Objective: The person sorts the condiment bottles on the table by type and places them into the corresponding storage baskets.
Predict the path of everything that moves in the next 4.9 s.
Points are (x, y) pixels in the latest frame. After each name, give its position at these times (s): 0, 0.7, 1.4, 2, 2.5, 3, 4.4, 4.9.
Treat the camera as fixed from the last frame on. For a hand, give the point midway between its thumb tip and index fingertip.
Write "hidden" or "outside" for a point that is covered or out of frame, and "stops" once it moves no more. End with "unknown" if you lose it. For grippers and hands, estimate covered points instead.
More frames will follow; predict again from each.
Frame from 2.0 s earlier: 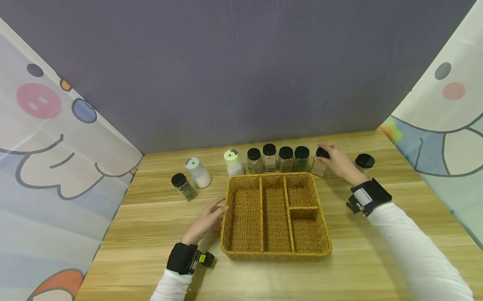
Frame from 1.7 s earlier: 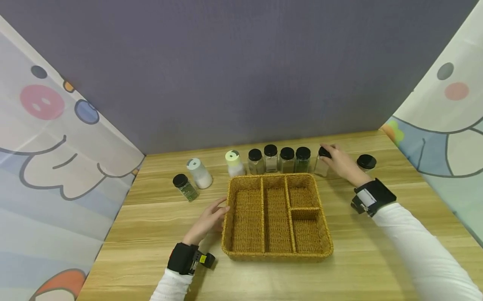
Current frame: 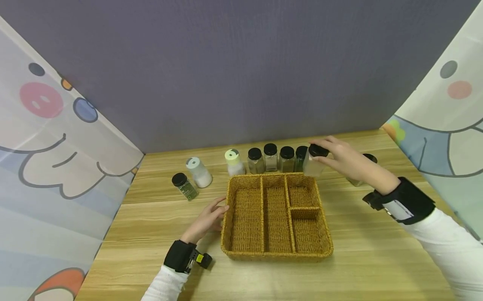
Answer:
black-lidded jar of pale beige powder: (315, 160) (308, 171) (305, 178) (302, 182) stops
right hand: (314, 150) (306, 161) (303, 170) (300, 176) (299, 179) (297, 179) (298, 176) (325, 159)

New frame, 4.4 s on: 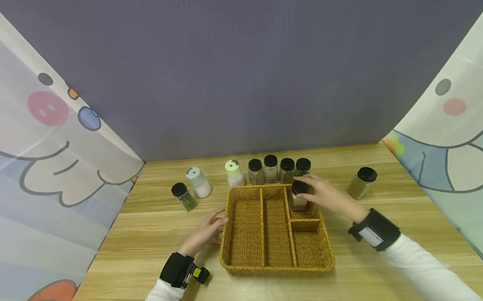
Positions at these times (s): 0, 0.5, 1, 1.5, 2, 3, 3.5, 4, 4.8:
black-lidded jar of brown powder: (362, 183) (362, 183) (362, 183) (360, 183) (360, 184) (360, 183) (357, 180) (348, 173) (324, 163)
right hand: (298, 188) (325, 172) (354, 169) (364, 171) (366, 175) (364, 175) (362, 170) (351, 164) (325, 154)

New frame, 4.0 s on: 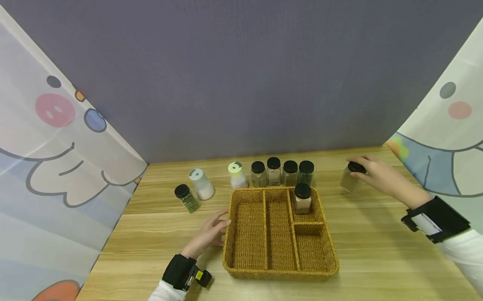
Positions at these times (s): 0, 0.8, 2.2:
black-lidded jar of brown powder: (352, 176) (329, 166) (285, 176)
right hand: (355, 167) (328, 157) (280, 169)

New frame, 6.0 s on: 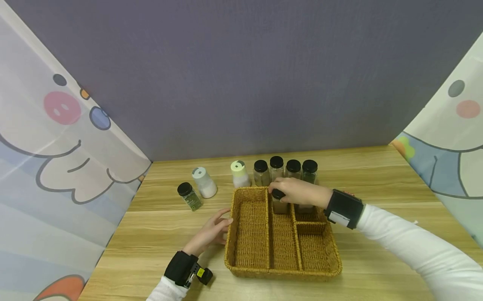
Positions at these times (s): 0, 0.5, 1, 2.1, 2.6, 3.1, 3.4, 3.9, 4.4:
right hand: (275, 201) (274, 200) (273, 194) (296, 164) (304, 160) (306, 165) stops

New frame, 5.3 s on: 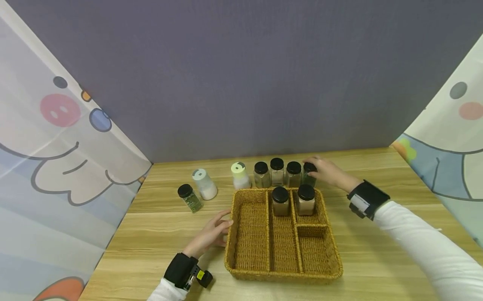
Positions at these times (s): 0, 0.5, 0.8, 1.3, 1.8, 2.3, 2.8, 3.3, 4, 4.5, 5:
large black-lidded jar of green herbs: (309, 174) (311, 172) (311, 171) (314, 170) (317, 170) (322, 169) (324, 174) (326, 181) (328, 194) (325, 202) (325, 211)
right hand: (308, 168) (311, 164) (311, 162) (314, 161) (316, 162) (322, 161) (325, 166) (325, 173) (329, 188) (327, 197) (325, 205)

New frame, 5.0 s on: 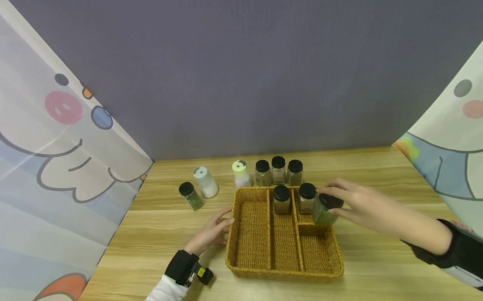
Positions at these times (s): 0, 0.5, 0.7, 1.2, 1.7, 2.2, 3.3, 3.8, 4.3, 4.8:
large black-lidded jar of green herbs: (327, 210) (327, 222) (327, 225) (325, 230) (323, 233) (319, 237) (316, 239) stops
right hand: (327, 204) (324, 217) (322, 221) (323, 226) (323, 230) (318, 232) (316, 236) (315, 238) stops

